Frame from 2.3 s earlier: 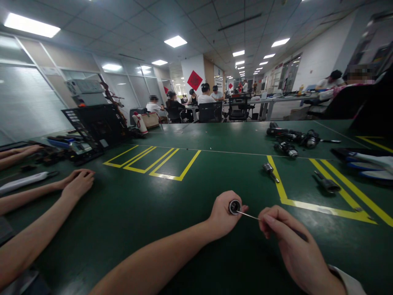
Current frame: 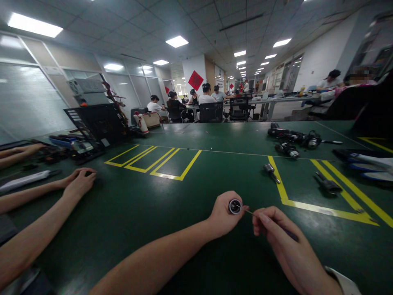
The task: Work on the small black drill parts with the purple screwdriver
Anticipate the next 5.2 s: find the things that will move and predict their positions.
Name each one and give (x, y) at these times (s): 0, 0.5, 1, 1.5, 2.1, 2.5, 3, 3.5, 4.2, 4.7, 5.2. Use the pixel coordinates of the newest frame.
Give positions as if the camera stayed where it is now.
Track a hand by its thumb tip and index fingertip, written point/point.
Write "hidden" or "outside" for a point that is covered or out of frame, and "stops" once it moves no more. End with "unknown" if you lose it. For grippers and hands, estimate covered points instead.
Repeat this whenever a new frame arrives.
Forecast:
purple screwdriver: (270, 223) (271, 223) (272, 223) (270, 222) (274, 221) (277, 229) (278, 221) (275, 218) stops
right hand: (262, 214)/(257, 222) (263, 213)/(257, 221) (264, 213)/(260, 224) (262, 212)/(257, 219) (262, 210)/(258, 221) (262, 213)/(263, 232) (262, 206)/(262, 225) (265, 203)/(262, 219) (265, 202)/(262, 216) (265, 202)/(263, 214) (267, 205)/(263, 215)

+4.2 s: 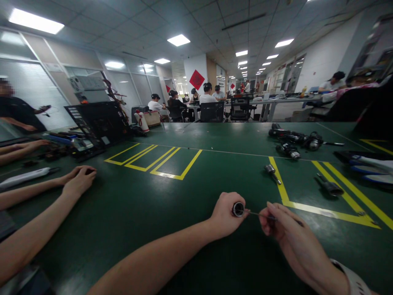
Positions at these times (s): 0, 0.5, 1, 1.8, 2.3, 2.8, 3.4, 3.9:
purple screwdriver: (276, 219) (276, 219) (278, 220) (269, 227) (285, 227) (282, 217) (274, 202) (265, 219)
black cylindrical drill part with shaft: (238, 209) (238, 209) (234, 205) (232, 204) (235, 206) (238, 207) (246, 211) (251, 213)
left hand: (249, 213)/(244, 211) (250, 214)/(243, 211) (248, 207)/(241, 207) (248, 206)/(239, 206) (247, 208)/(241, 205) (249, 213)/(244, 206) (256, 215)/(250, 207) (256, 220)/(254, 211)
right hand: (267, 203)/(264, 217) (267, 203)/(265, 215) (269, 206)/(265, 216) (254, 223)/(252, 224) (275, 215)/(271, 224) (270, 207)/(267, 210) (261, 197)/(256, 194) (265, 222)/(255, 220)

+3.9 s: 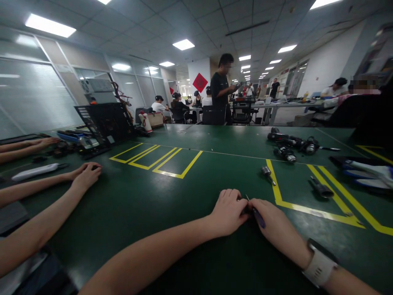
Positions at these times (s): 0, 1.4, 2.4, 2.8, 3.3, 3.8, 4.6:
purple screwdriver: (257, 214) (261, 214) (271, 243) (262, 258) (265, 235) (278, 200) (270, 205)
black cylindrical drill part with shaft: (244, 207) (245, 210) (303, 207) (295, 206) stops
short black drill part with silver rim: (268, 174) (268, 174) (268, 174) (268, 174) (266, 173) (246, 202) (226, 194)
left hand: (249, 216)/(247, 208) (247, 220)/(251, 212) (307, 210)/(309, 210) (290, 189)/(293, 175) (261, 176)/(266, 172) (239, 209)/(246, 201) (233, 203)/(225, 194)
right hand: (256, 217)/(247, 214) (251, 214)/(253, 212) (263, 228)/(254, 228) (253, 242)/(245, 250) (257, 225)/(251, 225) (265, 195)/(267, 195) (259, 201)/(258, 199)

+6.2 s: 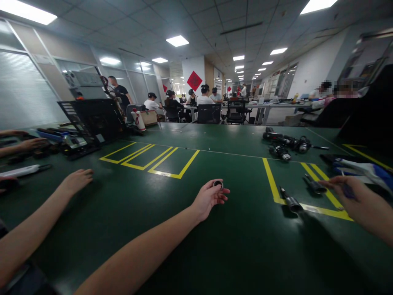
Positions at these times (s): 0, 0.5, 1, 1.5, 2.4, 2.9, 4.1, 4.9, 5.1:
purple screwdriver: (344, 188) (305, 220) (263, 253) (252, 213) (258, 201) (257, 202) (255, 246) (253, 251) (250, 253)
short black drill part with silver rim: (218, 186) (217, 186) (218, 186) (217, 184) (235, 195) (226, 216) (221, 216) stops
left hand: (221, 186)/(223, 181) (220, 186)/(223, 181) (219, 186)/(220, 181) (217, 187)/(216, 178) (233, 193)/(239, 195) (225, 210)/(231, 212) (228, 223)/(229, 209) stops

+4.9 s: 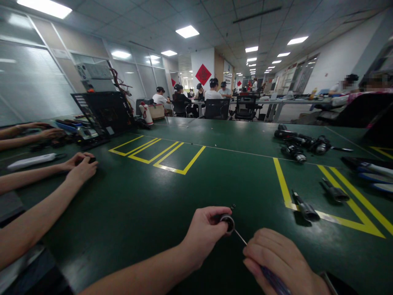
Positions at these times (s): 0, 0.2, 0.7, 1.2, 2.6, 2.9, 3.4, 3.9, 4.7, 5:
purple screwdriver: (263, 267) (260, 269) (277, 263) (267, 264) (273, 266) (264, 204) (257, 207) (275, 212) (252, 217) (255, 218)
short black drill part with silver rim: (227, 225) (227, 225) (227, 225) (227, 226) (226, 226) (220, 213) (222, 213) (222, 210) (220, 208) (219, 208)
left hand: (232, 226)/(234, 211) (233, 226)/(234, 212) (233, 227)/(234, 213) (233, 227)/(235, 214) (230, 225)/(233, 213) (223, 219)/(222, 202) (225, 219)/(225, 205) (223, 212)/(225, 201) stops
right hand: (251, 256)/(244, 267) (250, 258)/(242, 266) (257, 251)/(250, 259) (253, 253)/(245, 259) (256, 253)/(250, 260) (257, 198)/(253, 206) (249, 201)/(246, 211) (266, 207)/(258, 217) (240, 214)/(239, 228) (239, 215)/(245, 231)

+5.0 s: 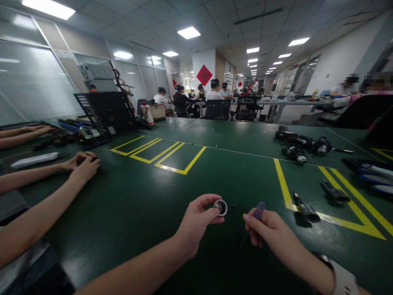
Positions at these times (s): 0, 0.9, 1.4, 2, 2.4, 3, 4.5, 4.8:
purple screwdriver: (255, 218) (262, 245) (263, 236) (267, 237) (267, 237) (265, 231) (259, 255) (257, 259)
short black drill part with silver rim: (220, 208) (225, 217) (225, 218) (225, 218) (224, 217) (225, 219) stops
left hand: (223, 209)/(223, 200) (227, 218)/(229, 208) (228, 218)/(229, 207) (227, 223)/(229, 208) (227, 220)/(228, 206) (228, 225)/(231, 210) (229, 218)/(229, 210) (229, 219)/(229, 211)
right hand: (240, 215)/(245, 231) (248, 244)/(239, 236) (248, 233)/(241, 240) (250, 234)/(244, 243) (250, 233)/(245, 243) (247, 228)/(242, 238) (246, 254)/(233, 245) (249, 253)/(233, 245)

